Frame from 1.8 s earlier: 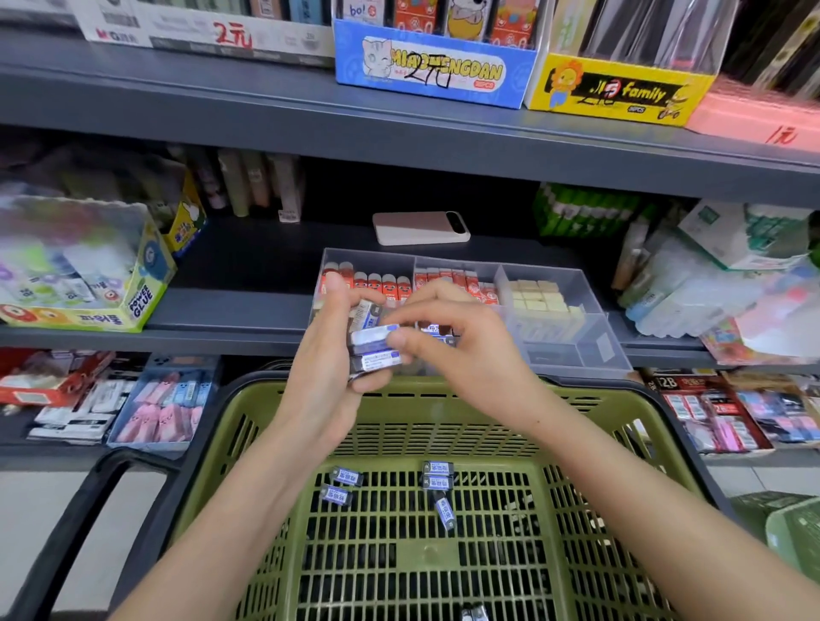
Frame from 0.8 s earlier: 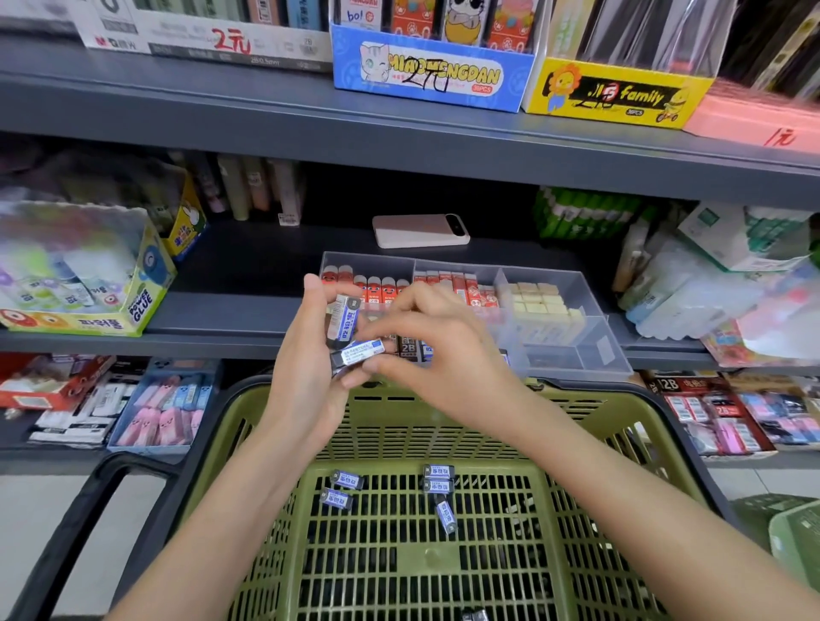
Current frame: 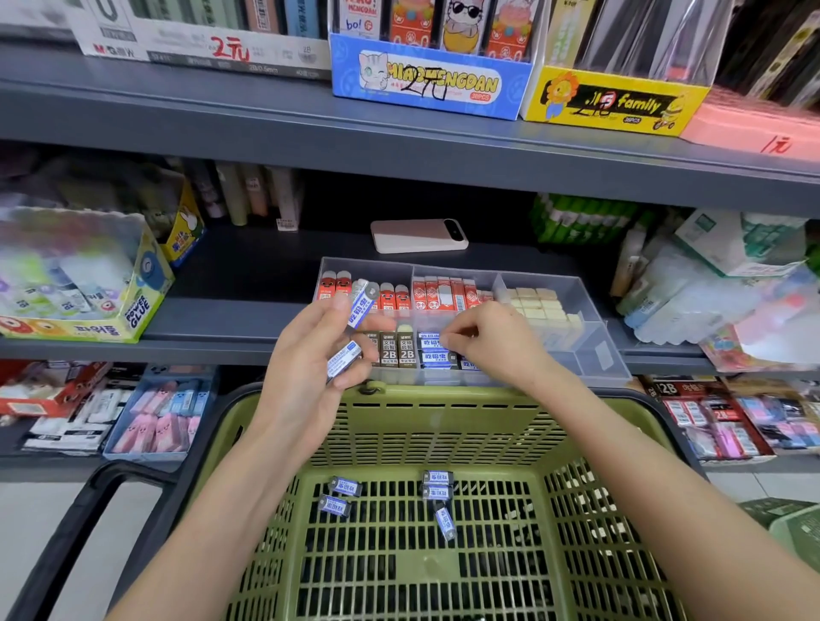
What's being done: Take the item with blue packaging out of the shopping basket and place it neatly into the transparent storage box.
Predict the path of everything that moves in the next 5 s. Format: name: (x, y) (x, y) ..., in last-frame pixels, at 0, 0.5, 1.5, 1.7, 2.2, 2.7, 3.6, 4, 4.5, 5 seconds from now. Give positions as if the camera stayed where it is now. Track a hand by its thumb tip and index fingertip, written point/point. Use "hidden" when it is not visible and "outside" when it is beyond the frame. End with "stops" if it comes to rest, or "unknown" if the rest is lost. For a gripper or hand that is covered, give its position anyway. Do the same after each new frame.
blue-labelled eraser: (363, 303) (392, 324) (435, 331) stops
blue-labelled eraser: (343, 360) (361, 373) (370, 338) (376, 351) (498, 295) (483, 366) hidden hidden hidden hidden
blue-labelled eraser: (345, 487) (345, 487) (345, 487) (345, 487) (345, 487) (345, 487) (347, 505) (347, 511) (395, 523) (395, 532)
blue-labelled eraser: (334, 506) (334, 506) (334, 506) (334, 506) (334, 506) (334, 506) hidden hidden (379, 526) (382, 534)
blue-labelled eraser: (437, 476) (437, 476) (437, 476) (437, 476) (437, 476) (437, 476) (437, 476) (437, 479) (423, 500) (413, 496)
blue-labelled eraser: (437, 492) (437, 492) (437, 492) (437, 492) (437, 492) (437, 492) (437, 492) (433, 494) (420, 513) (426, 513)
blue-labelled eraser: (445, 522) (445, 522) (445, 522) (445, 522) (445, 522) (445, 522) (445, 522) (441, 517) (429, 553) (415, 593)
left hand: (345, 294)/(372, 305) (364, 301)/(394, 323) (405, 348)/(384, 315) (416, 354)/(401, 319) (446, 387)/(439, 356) (439, 411)/(436, 373) (368, 502)/(400, 464) (341, 516)/(355, 473) (384, 500)/(400, 498) (402, 502)/(404, 505)
right hand: (442, 332)/(439, 342) (403, 314)/(401, 305) (441, 309)/(454, 335) (396, 326)/(391, 366) (495, 300)/(483, 296) (479, 362)/(478, 357) (445, 509)/(448, 466) (425, 521)/(441, 463) (434, 515)/(432, 482) (420, 513)/(419, 488)

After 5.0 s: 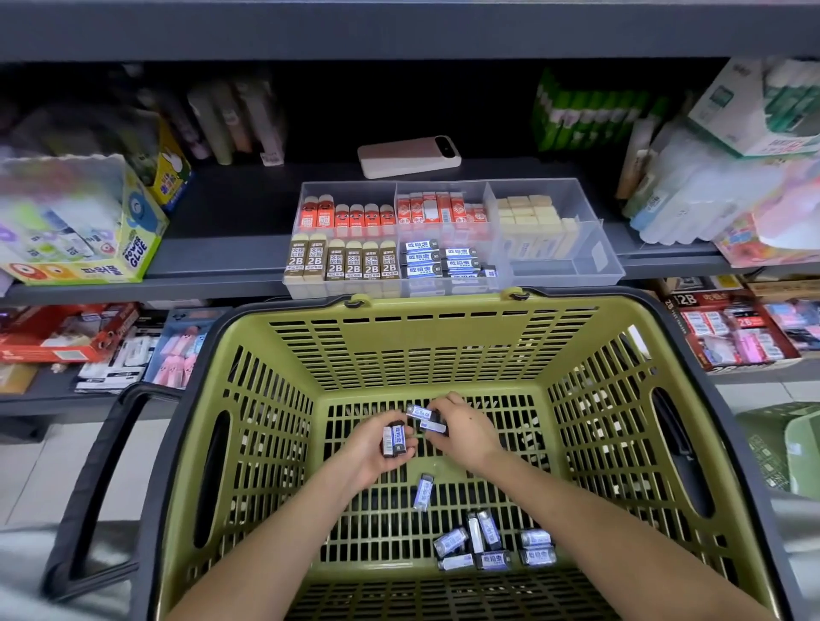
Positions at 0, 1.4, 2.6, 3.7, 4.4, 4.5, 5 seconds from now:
blue-labelled eraser: (433, 426) hidden (340, 320) (366, 278) (337, 266) (340, 267) (366, 267)
blue-labelled eraser: (424, 492) hidden (378, 305) (407, 267) (378, 237) (380, 239) (413, 239)
blue-labelled eraser: (475, 534) hidden (377, 247) (411, 206) (457, 249) (455, 250) hidden
blue-labelled eraser: (489, 530) hidden (489, 228) hidden hidden hidden hidden
left hand: (408, 416)/(411, 420) (444, 487)/(444, 476) (378, 257)/(413, 280) (418, 211)/(447, 247) (375, 230)/(398, 222) (378, 231)/(402, 222) (414, 232)/(416, 228)
right hand: (427, 426)/(426, 406) (460, 525)/(458, 504) (477, 236)/(478, 233) (412, 217)/(402, 220) (450, 239)/(472, 234) (461, 240)/(475, 240) (432, 196)/(431, 234)

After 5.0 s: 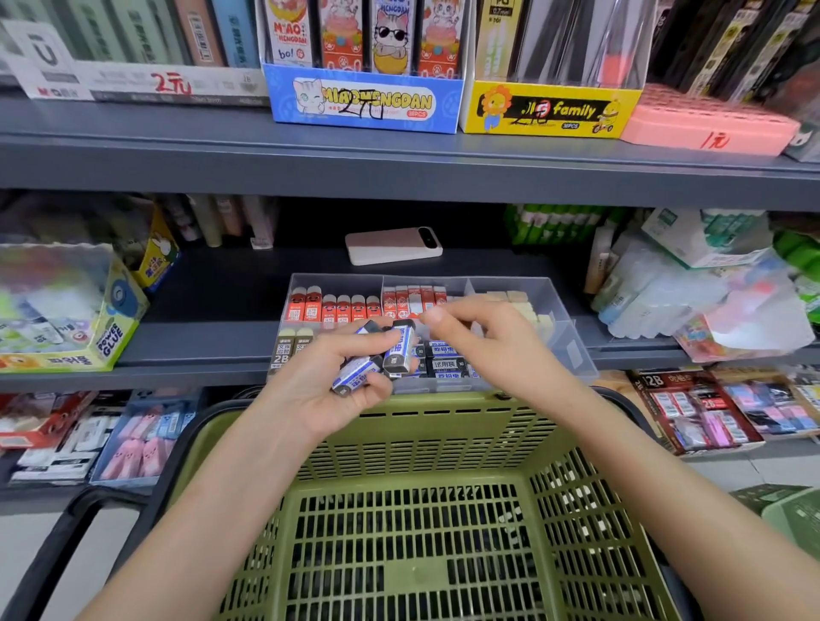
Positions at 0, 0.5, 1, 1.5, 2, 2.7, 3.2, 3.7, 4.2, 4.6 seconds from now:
blue-labelled eraser: hidden hidden hidden (401, 364) (407, 365) (399, 363) (401, 369) (336, 346) (348, 348) (379, 335)
blue-labelled eraser: hidden hidden hidden hidden (389, 364) (383, 364) (383, 372) (313, 356) (320, 359) (350, 341)
blue-labelled eraser: hidden (369, 311) (375, 330) (380, 349) (470, 318) (474, 365) hidden hidden hidden hidden
blue-labelled eraser: (355, 375) (371, 362) (338, 369) (365, 390) (384, 390) (376, 388) (394, 345) (406, 357) (407, 371) (407, 371)
blue-labelled eraser: (401, 346) (476, 276) (445, 335) (445, 336) (444, 338) (444, 338) hidden hidden hidden hidden
left hand: (403, 343)/(404, 331) (411, 319)/(391, 303) (373, 318)/(370, 320) (389, 341)/(419, 342) (409, 325)/(425, 348) (387, 319)/(413, 345) (397, 330)/(417, 334) (336, 342)/(347, 322) (344, 347)/(353, 331) (379, 331)/(386, 319)
right hand: (421, 308)/(419, 342) (483, 287)/(491, 292) (465, 307)/(464, 318) (422, 312)/(409, 320) (475, 307)/(471, 296) (461, 338)/(454, 337) (408, 351)/(404, 344) (401, 362)/(402, 344) (393, 337)/(398, 356) (381, 321)/(380, 337)

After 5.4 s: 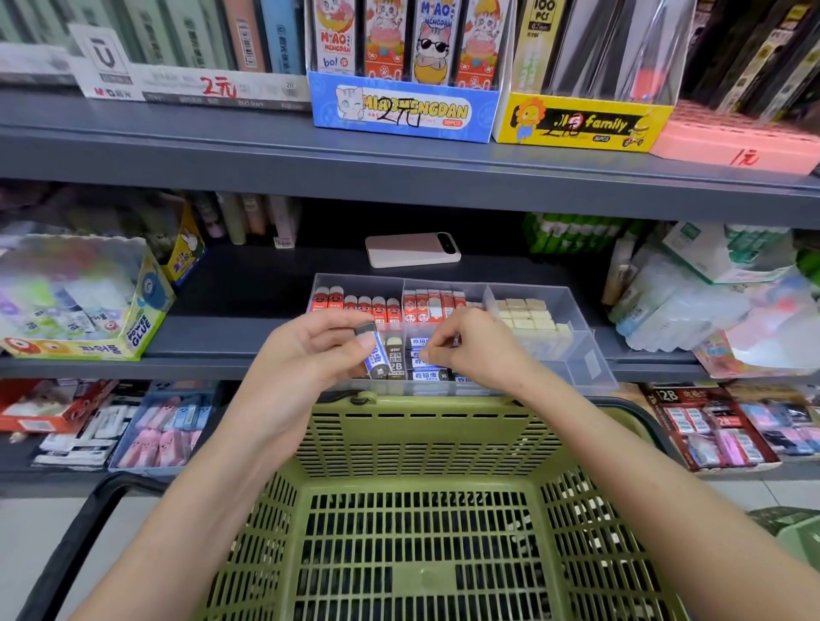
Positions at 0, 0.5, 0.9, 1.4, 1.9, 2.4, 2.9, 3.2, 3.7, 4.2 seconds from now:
blue-labelled eraser: (374, 351) (411, 344) (427, 333) stops
blue-labelled eraser: hidden hidden hidden hidden outside outside outside outside (431, 593) (420, 544)
blue-labelled eraser: hidden hidden hidden hidden outside outside outside outside (427, 608) hidden
blue-labelled eraser: hidden hidden hidden hidden outside outside outside outside (449, 567) (427, 482)
blue-labelled eraser: hidden hidden hidden hidden outside outside outside outside (485, 589) (466, 530)
blue-labelled eraser: hidden hidden hidden hidden outside outside outside outside (496, 578) (485, 511)
left hand: (376, 339)/(380, 318) (405, 336)/(397, 320) (408, 324)/(412, 314) (396, 371)/(398, 359) (458, 554)/(461, 531) outside outside outside (455, 572)/(464, 576) (461, 496)/(453, 490)
right hand: (419, 349)/(427, 363) (450, 330)/(441, 326) (430, 340)/(431, 331) (427, 329)/(424, 333) (475, 530)/(475, 533) outside outside outside (467, 581)/(464, 573) (472, 528)/(454, 508)

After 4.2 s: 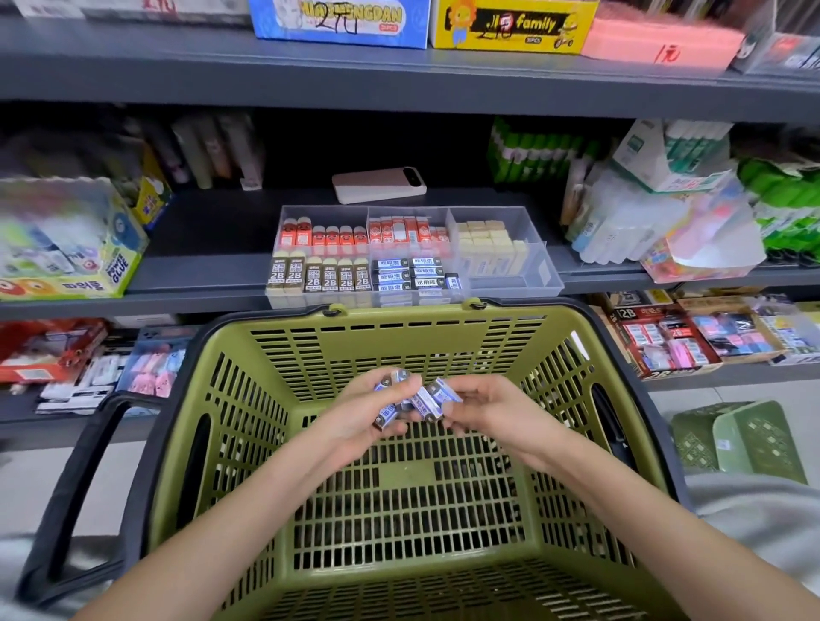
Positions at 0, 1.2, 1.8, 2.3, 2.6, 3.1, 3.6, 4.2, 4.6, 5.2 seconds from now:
blue-labelled eraser: (387, 414) (262, 243) (259, 243) (299, 245) hidden hidden hidden (349, 242) (371, 233) (440, 230)
blue-labelled eraser: hidden (278, 264) (274, 264) (318, 267) (326, 268) (338, 269) (358, 269) (343, 268) (351, 269) (339, 249)
blue-labelled eraser: (397, 379) (292, 238) (290, 237) (318, 241) (346, 256) (355, 251) (388, 252) (423, 265) (425, 269) hidden
blue-labelled eraser: (427, 402) (316, 239) (313, 240) (352, 233) (439, 253) (425, 273) hidden hidden hidden hidden
blue-labelled eraser: (445, 392) (406, 247) (388, 259) (387, 250) (386, 242) (386, 242) hidden hidden hidden hidden
left hand: (425, 384)/(421, 384) (314, 231)/(318, 237) (312, 234)/(315, 239) (346, 228)/(355, 240) (339, 229)/(356, 245) (361, 246)/(373, 247) (389, 237)/(404, 252) (353, 253)/(369, 236) (373, 243)/(388, 245) (354, 234)/(371, 225)
right hand: (436, 410)/(421, 397) (392, 254)/(413, 243) (381, 249)/(405, 248) (366, 258)/(365, 247) (450, 258)/(451, 251) (430, 263)/(436, 272) (395, 247)/(378, 231) (425, 260)/(437, 258) (424, 239)/(429, 244) (446, 236)/(444, 227)

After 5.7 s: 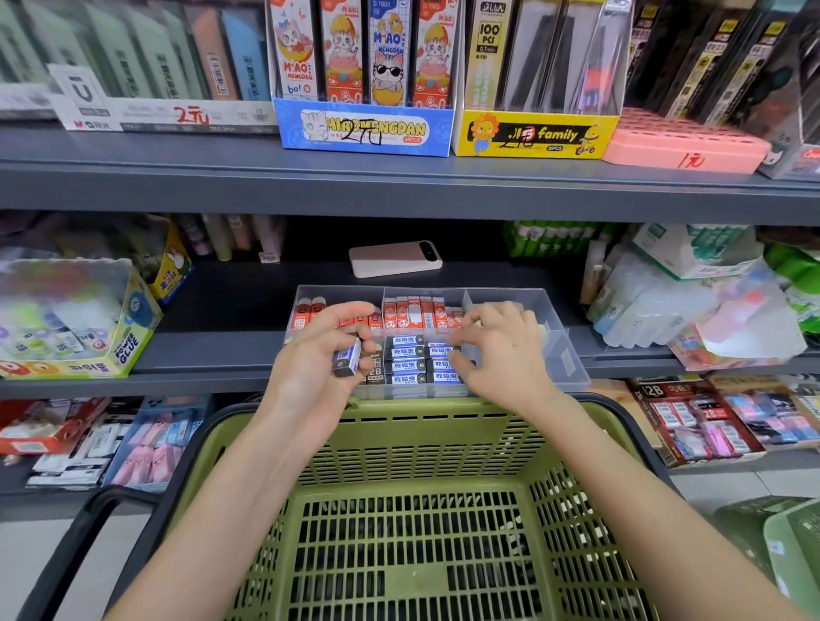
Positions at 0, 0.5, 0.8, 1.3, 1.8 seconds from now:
blue-labelled eraser: (347, 357) (390, 339) (468, 319) (440, 339) (441, 340)
left hand: (357, 342)/(377, 310) (393, 339)/(400, 294) (418, 368)/(426, 332) (434, 391)/(433, 358) (431, 386)/(434, 352)
right hand: (448, 344)/(446, 332) (396, 353)/(391, 361) (476, 311)/(487, 310) (449, 322)/(457, 322) (452, 323)/(462, 322)

